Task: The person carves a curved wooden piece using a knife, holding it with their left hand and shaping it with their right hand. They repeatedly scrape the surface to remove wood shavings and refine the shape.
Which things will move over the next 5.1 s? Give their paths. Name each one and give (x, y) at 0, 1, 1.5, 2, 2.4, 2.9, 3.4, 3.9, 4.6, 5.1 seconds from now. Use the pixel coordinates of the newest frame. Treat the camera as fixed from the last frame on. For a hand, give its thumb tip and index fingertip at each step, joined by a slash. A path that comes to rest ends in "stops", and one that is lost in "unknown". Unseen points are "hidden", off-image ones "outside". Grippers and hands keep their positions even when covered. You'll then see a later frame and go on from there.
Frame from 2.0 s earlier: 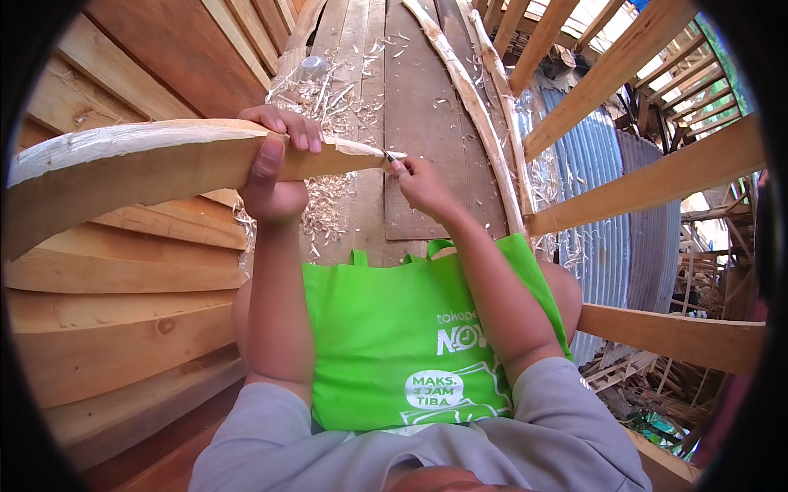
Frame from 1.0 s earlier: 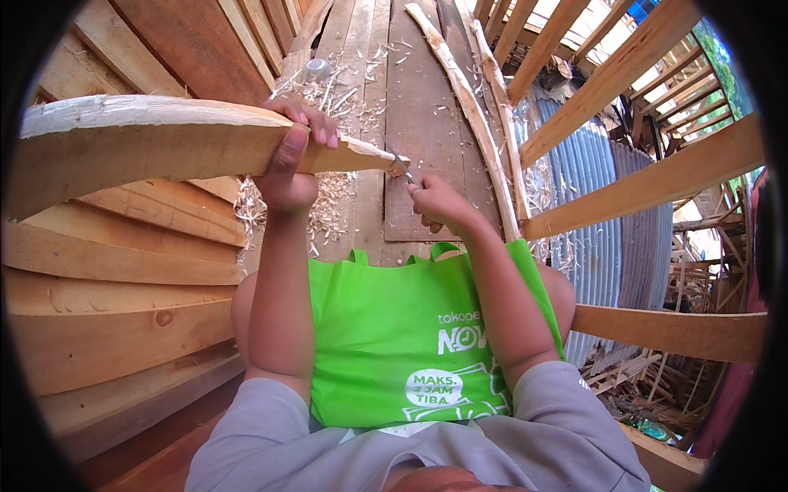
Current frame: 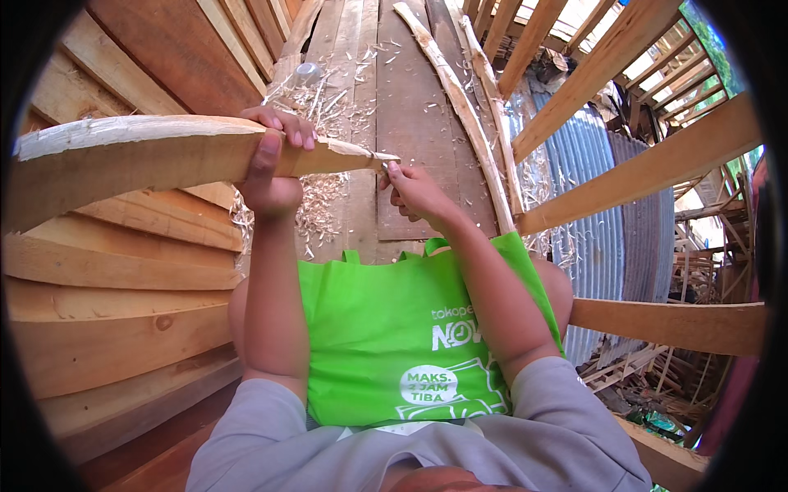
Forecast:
carving knife: (380, 164) (387, 158) (396, 162) (384, 153) (398, 158) (396, 159) (396, 154) (384, 157) (403, 160) (403, 159)
right hand: (392, 165)/(391, 195) (405, 157)/(401, 178) (412, 160)/(411, 178) (403, 155)/(406, 178) (411, 158)/(413, 178) (409, 158)/(411, 176) (407, 157)/(408, 177) (393, 156)/(393, 174) (410, 156)/(410, 175) (414, 158)/(415, 174)

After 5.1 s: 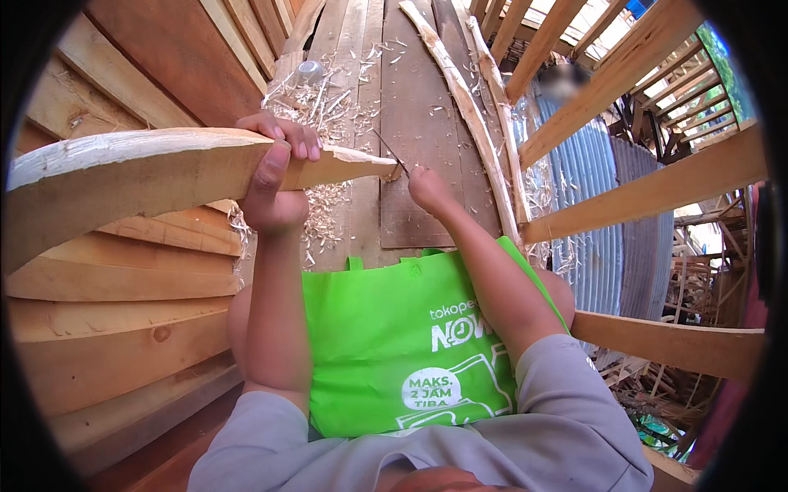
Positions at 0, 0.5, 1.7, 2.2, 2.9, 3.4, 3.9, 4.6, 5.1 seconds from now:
curved wooden piece: (197, 169) (189, 177) (175, 175) (185, 167) (181, 178) (188, 174) (186, 178) (180, 179) (186, 172)
carving knife: (400, 164) (389, 169) (398, 162) (375, 156) (372, 166) (370, 162) (373, 165) (398, 169) (388, 165)
left hand: (271, 152)/(274, 132) (279, 181)/(283, 156) (288, 175)/(290, 152) (277, 149)/(279, 129) (266, 159)/(268, 142) (271, 158)/(271, 140) (274, 175)/(278, 153) (280, 180)/(284, 157) (281, 169)/(283, 149)
right hand: (412, 164)/(413, 179) (403, 164)/(405, 184) (415, 167)/(417, 183) (397, 159)/(399, 184) (385, 159)/(388, 179) (385, 159)/(389, 179) (391, 161)/(394, 178) (410, 172)/(414, 181) (402, 164)/(407, 182)

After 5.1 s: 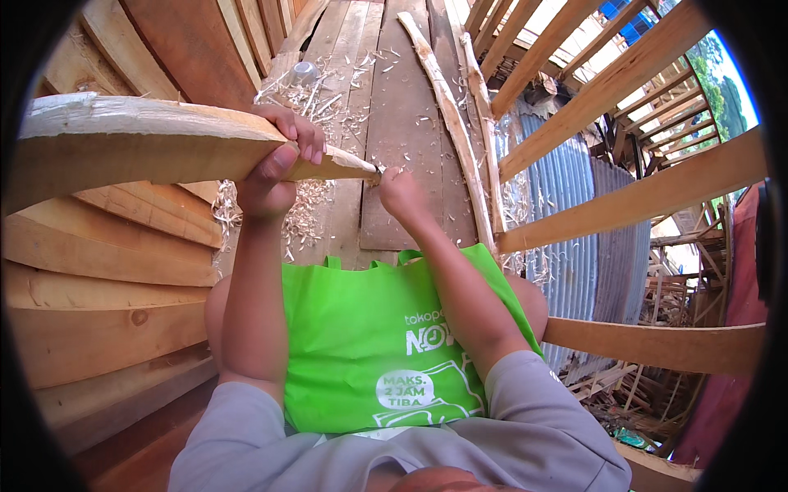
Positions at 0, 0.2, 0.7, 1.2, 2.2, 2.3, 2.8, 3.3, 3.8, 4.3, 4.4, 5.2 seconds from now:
curved wooden piece: (191, 144) (190, 145) (192, 144) (188, 143) (200, 144) (191, 143) (183, 138) (191, 141) (192, 135) (207, 86) (206, 86) (207, 75)
carving knife: (377, 169) (368, 162) (383, 170) (380, 170) (398, 176) (395, 172) (387, 167) (390, 181) (409, 172) (428, 171) (428, 173) (423, 197)
left hand: (285, 153)/(287, 136) (285, 153)/(286, 133) (289, 155)/(291, 136) (286, 153)/(290, 133) (288, 156)/(293, 138) (288, 153)/(291, 136) (295, 149)/(294, 130) (279, 140)/(282, 124) (290, 129)/(284, 113) (330, 94)/(320, 87) (336, 97)/(325, 88) (350, 100)/(341, 88)
right hand: (391, 169)/(394, 187) (386, 164)/(384, 186) (392, 166)/(392, 186) (390, 167)/(389, 186) (404, 177)/(409, 189) (405, 181)/(410, 190) (401, 175)/(399, 196) (397, 189)/(400, 205) (418, 173)/(429, 188) (427, 198)/(435, 191) (429, 202)/(434, 197) (399, 230)/(404, 228)

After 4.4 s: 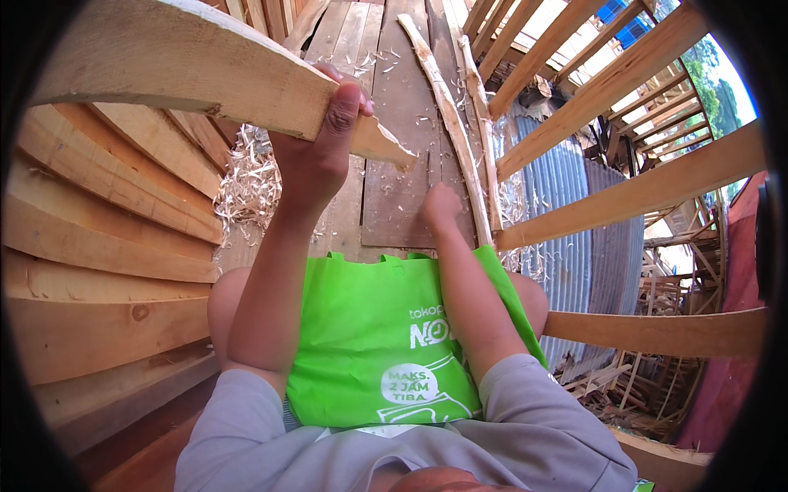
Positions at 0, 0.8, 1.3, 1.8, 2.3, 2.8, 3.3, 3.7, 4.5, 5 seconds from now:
curved wooden piece: (228, 71) (228, 61) (232, 57) (227, 62) (249, 64) (264, 77) (261, 72) (239, 63) (198, 115) (225, 127)
carving knife: (428, 172) (423, 195) (407, 190) (411, 193) (384, 187) (380, 201) (383, 190) (357, 201) (387, 165) (386, 170)
left hand: (357, 89)/(345, 81) (370, 93)/(361, 81) (380, 95)/(371, 81) (370, 96)/(360, 85) (388, 97)/(377, 87) (408, 115)/(393, 96) (400, 108)/(388, 92) (377, 91)/(365, 79) (281, 106)/(285, 106) (305, 128)/(307, 123)
right hand: (429, 200)/(435, 196) (400, 228)/(404, 226) (386, 229)/(390, 219) (387, 234)/(390, 232) (385, 224)/(385, 214) (381, 204)/(382, 198) (387, 200)/(387, 186) (366, 230)/(368, 222) (394, 170)/(397, 173) (382, 190)/(383, 198)

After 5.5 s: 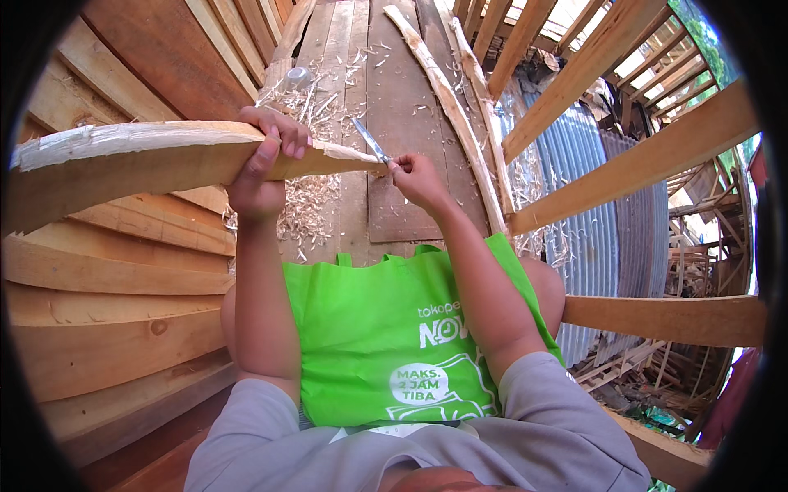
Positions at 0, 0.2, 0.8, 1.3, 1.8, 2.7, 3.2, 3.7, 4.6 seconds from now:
curved wooden piece: (191, 156) (192, 156) (191, 163) (178, 162) (162, 153) (129, 150) (99, 164) (96, 161) (156, 192)
carving knife: (376, 148) (374, 146) (369, 155) (364, 146) (373, 149) (387, 149) (381, 159) (379, 166) (341, 155)
left hand: (270, 143)/(271, 135) (270, 143)/(271, 135) (268, 149)/(268, 139) (269, 154)/(269, 137) (284, 156)/(283, 140) (297, 157)/(296, 140) (307, 172)/(301, 159) (305, 172)/(299, 160) (262, 184)/(269, 167)
right hand: (388, 167)/(393, 167) (386, 171)/(392, 174) (390, 160)/(391, 181) (388, 156)/(385, 172) (396, 162)/(393, 178) (404, 159)/(403, 177) (391, 155)/(393, 175) (383, 173)/(388, 181) (362, 171)/(373, 190)

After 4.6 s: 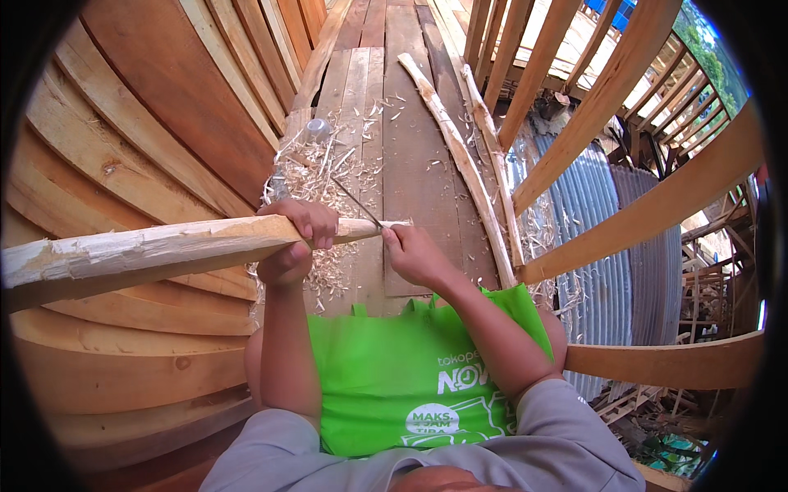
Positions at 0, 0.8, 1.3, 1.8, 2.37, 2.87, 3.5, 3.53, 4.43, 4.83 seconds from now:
curved wooden piece: (203, 246) (235, 228) (233, 232) (218, 235) (208, 234) (219, 231) (231, 230) (234, 232) (255, 225) (247, 225)
carving knife: (367, 213) (402, 214) (406, 222) (405, 224) (389, 221) (399, 221) (412, 223) (413, 224) (389, 207) (414, 221)
left hand: (300, 250)/(304, 233) (310, 234)/(312, 217) (309, 240)/(311, 222) (313, 244)/(313, 225) (311, 238)/(311, 221) (314, 238)/(314, 221) (313, 239)/(314, 223) (310, 240)/(312, 224) (306, 236)/(306, 218) (311, 233)/(312, 217)
right hand: (386, 230)/(395, 246) (414, 230)/(419, 243) (413, 230)/(420, 243) (409, 231)/(416, 245) (403, 230)/(412, 242) (405, 228)/(410, 239) (417, 231)/(424, 243) (414, 231)/(422, 243) (400, 224)/(404, 238) (419, 229)/(425, 241)

